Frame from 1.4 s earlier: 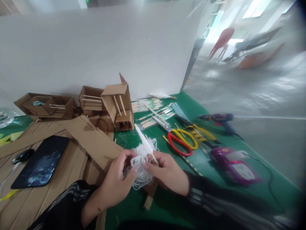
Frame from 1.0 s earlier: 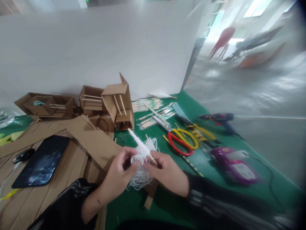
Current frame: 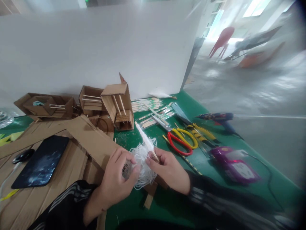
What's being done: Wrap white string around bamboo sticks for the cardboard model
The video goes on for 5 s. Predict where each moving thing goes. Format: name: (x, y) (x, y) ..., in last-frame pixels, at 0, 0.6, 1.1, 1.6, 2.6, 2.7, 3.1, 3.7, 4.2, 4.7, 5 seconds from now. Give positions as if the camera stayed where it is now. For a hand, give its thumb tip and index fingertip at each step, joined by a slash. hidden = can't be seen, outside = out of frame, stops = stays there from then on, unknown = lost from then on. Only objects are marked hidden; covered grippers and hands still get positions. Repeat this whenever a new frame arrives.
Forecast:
bamboo stick wrapped in white string: (148, 142) (146, 144) (148, 142) (147, 142) (143, 146) (143, 147) (143, 146) (144, 146) (146, 146) (142, 149) (142, 149)
tangled bundle of white string: (143, 166) (143, 167) (142, 166) (144, 166) (142, 168) (142, 168) (142, 170) (142, 174) (141, 175) stops
left hand: (137, 165)/(134, 163) (135, 158)/(135, 160) (134, 160)/(134, 156) (139, 163)/(137, 164) (137, 158)/(138, 160) (139, 159)/(139, 160) (138, 165)/(137, 162) (140, 172)/(143, 167) (138, 167)/(142, 163) (142, 168)/(144, 162) (142, 170)/(146, 165)
right hand: (145, 160)/(152, 163) (144, 162)/(148, 164) (145, 158)/(151, 160) (145, 158)/(149, 154) (143, 162)/(145, 163) (143, 164)/(145, 164) (144, 167)/(147, 169) (143, 168)/(145, 170) (142, 166)/(146, 167) (141, 171)/(146, 166) (144, 168)/(151, 170)

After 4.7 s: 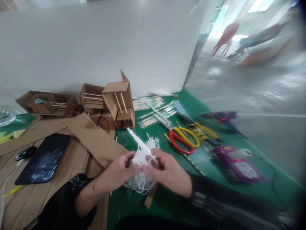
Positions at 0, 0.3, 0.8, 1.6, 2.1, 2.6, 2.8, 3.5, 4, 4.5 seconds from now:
bamboo stick wrapped in white string: (143, 147) (144, 148) (145, 145) (142, 149) (146, 144) (148, 143) (147, 144) (146, 145) (144, 147) (147, 145)
left hand: (143, 166)/(145, 160) (144, 168)/(147, 164) (138, 166)/(141, 163) (141, 163)/(140, 158) (140, 161)/(138, 159) (138, 167)/(140, 160) (141, 166)/(141, 159) (142, 164)/(141, 162) (141, 158)/(141, 160) (144, 164)/(140, 159)
right hand: (143, 169)/(148, 164) (146, 167)/(153, 168) (148, 167)/(156, 167) (149, 167)/(151, 167) (149, 163)/(156, 164) (146, 162)/(152, 163) (146, 162)/(151, 163) (146, 161)/(148, 163) (145, 162)/(150, 170) (146, 159)/(150, 167)

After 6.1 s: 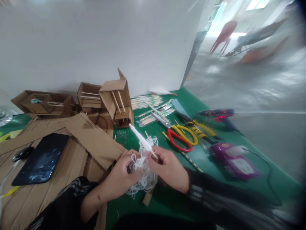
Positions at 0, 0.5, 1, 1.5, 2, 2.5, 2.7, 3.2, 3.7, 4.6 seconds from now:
bamboo stick wrapped in white string: (144, 142) (140, 151) (140, 151) (142, 151) (141, 151) (149, 148) (150, 144) (154, 135) (154, 135) (144, 142)
left hand: (141, 168)/(143, 164) (141, 163)/(141, 163) (138, 158)/(138, 160) (137, 155)/(138, 159) (138, 155)/(138, 160) (138, 155)/(138, 160) (141, 158)/(140, 161) (140, 169)/(147, 173) (142, 166)/(142, 164) (138, 163)/(141, 162)
right hand: (146, 158)/(150, 161) (147, 165)/(150, 166) (147, 164)/(152, 166) (145, 163)/(146, 164) (144, 163)/(148, 165) (146, 165)/(149, 164) (145, 165)/(143, 160) (147, 152)/(147, 154) (149, 151)/(147, 154) (142, 166)/(151, 160)

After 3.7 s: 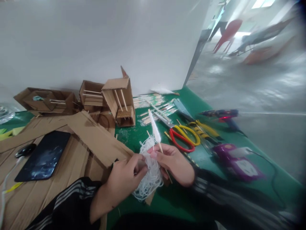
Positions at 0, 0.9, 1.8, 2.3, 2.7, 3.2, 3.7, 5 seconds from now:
bamboo stick wrapped in white string: (157, 135) (146, 141) (150, 137) (148, 141) (145, 142) (141, 146) stops
tangled bundle of white string: (150, 175) (147, 176) (148, 175) (146, 176) (146, 176) (144, 178) stops
left hand: (144, 166)/(144, 163) (140, 162)/(143, 162) (146, 166)/(143, 166) (144, 163)/(143, 162) (141, 166)/(141, 165) (147, 165)/(147, 165) (149, 173)/(148, 175) (151, 168)/(150, 168)
right hand: (151, 150)/(150, 154) (144, 165)/(153, 160) (149, 156)/(153, 154) (146, 162)/(151, 157) (148, 165)/(151, 159) (148, 168)/(150, 161) (150, 172)/(151, 166) (150, 169)/(152, 166)

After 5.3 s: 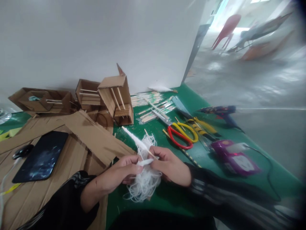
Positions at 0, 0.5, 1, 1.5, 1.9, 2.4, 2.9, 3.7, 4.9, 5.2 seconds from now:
bamboo stick wrapped in white string: (140, 144) (145, 144) (150, 154) (153, 155) (152, 154) (150, 154) (144, 155) (135, 153) (124, 141) (131, 148)
tangled bundle of white string: (144, 176) (142, 172) (141, 169) (140, 170) (139, 171) (142, 170) (143, 170) (140, 169) (164, 161) (159, 165)
left hand: (144, 167)/(143, 171) (131, 158)/(128, 157) (132, 155)/(122, 162) (132, 161)/(124, 152) (130, 160)/(122, 165) (131, 157)/(129, 158) (135, 159)/(136, 156) (125, 156)/(125, 154) (105, 143)/(102, 148) (114, 149)/(110, 152)
right hand: (150, 164)/(152, 163) (156, 151)/(157, 161) (170, 152)/(170, 157) (173, 151)/(173, 155) (172, 149)/(173, 153) (171, 150)/(171, 153) (161, 154)/(163, 158) (160, 151)/(154, 152) (176, 140)/(173, 135) (156, 153)/(152, 147)

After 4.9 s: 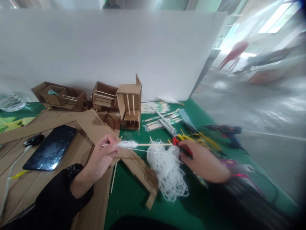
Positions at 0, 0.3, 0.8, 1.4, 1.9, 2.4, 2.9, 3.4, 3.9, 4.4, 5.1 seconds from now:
bamboo stick wrapped in white string: (134, 145) (140, 153) (156, 134) (156, 137) (157, 136) (151, 145) (151, 145) (151, 148) (147, 151) (145, 153) (141, 156)
tangled bundle of white string: (167, 171) (166, 174) (166, 174) (166, 174) (166, 174) (166, 174) (166, 174) (166, 174) (166, 174) (166, 174) (159, 176)
left hand: (117, 144)/(113, 148) (124, 151)/(120, 153) (131, 151)/(129, 162) (132, 155)/(128, 166) (133, 157)/(129, 169) (134, 160)/(128, 170) (135, 160)/(128, 171) (136, 161)/(129, 173) (136, 161)/(135, 175) stops
right hand: (182, 152)/(179, 146) (165, 161)/(162, 155) (170, 148)/(166, 154) (170, 144)/(171, 150) (172, 144)/(173, 154) (170, 150)/(170, 160) (171, 147)/(172, 159) (170, 148)/(172, 160) (166, 155)/(167, 163) (164, 156)/(165, 165) (159, 161)/(162, 161)

